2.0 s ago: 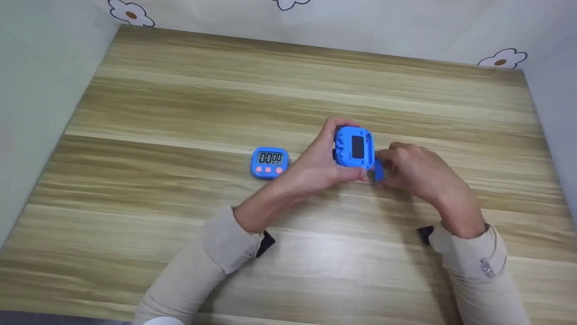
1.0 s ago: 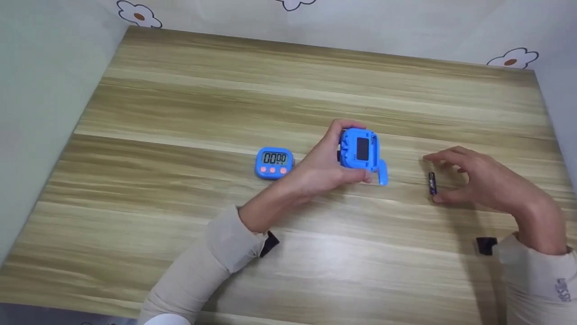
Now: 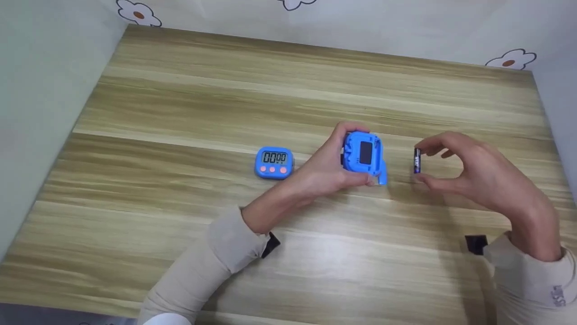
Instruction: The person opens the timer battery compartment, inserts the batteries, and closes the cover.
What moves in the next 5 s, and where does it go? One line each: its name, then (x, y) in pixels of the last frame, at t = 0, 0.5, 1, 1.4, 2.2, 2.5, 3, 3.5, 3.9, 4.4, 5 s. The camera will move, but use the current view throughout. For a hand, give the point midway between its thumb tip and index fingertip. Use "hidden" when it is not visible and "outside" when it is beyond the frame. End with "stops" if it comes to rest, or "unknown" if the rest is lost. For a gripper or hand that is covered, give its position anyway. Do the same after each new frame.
small black battery: (417, 161) (392, 158) (384, 155) (380, 155) (380, 152) (379, 149) (377, 146) (374, 143) (375, 144) stops
right hand: (414, 168) (389, 166) (382, 164) (379, 163) (381, 159) (380, 151) (379, 147) (374, 145) (375, 146) (383, 167) (377, 175)

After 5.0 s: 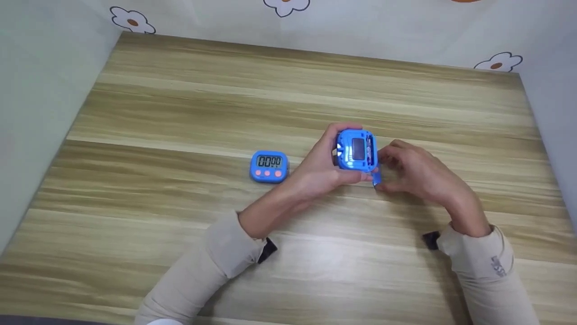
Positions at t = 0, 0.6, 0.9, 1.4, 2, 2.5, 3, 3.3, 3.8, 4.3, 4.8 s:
blue battery cover: (377, 176) (382, 157) (380, 153) (377, 154) (375, 152) (377, 147) (379, 149) (379, 148) (375, 148) (377, 155) (382, 156)
right hand: (371, 177) (378, 163) (377, 158) (374, 160) (375, 155) (382, 152) (383, 152) (383, 152) (373, 157) (371, 159) (375, 156)

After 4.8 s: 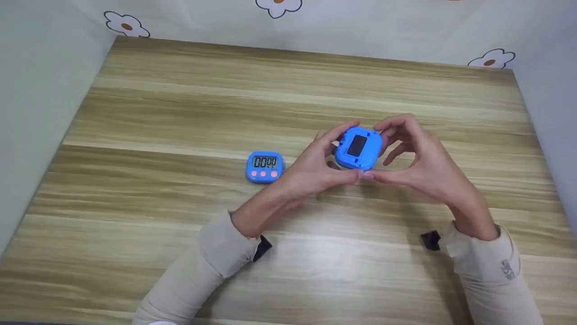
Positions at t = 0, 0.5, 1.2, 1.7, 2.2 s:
blue battery cover: (372, 154) (364, 162) (361, 171) hidden hidden

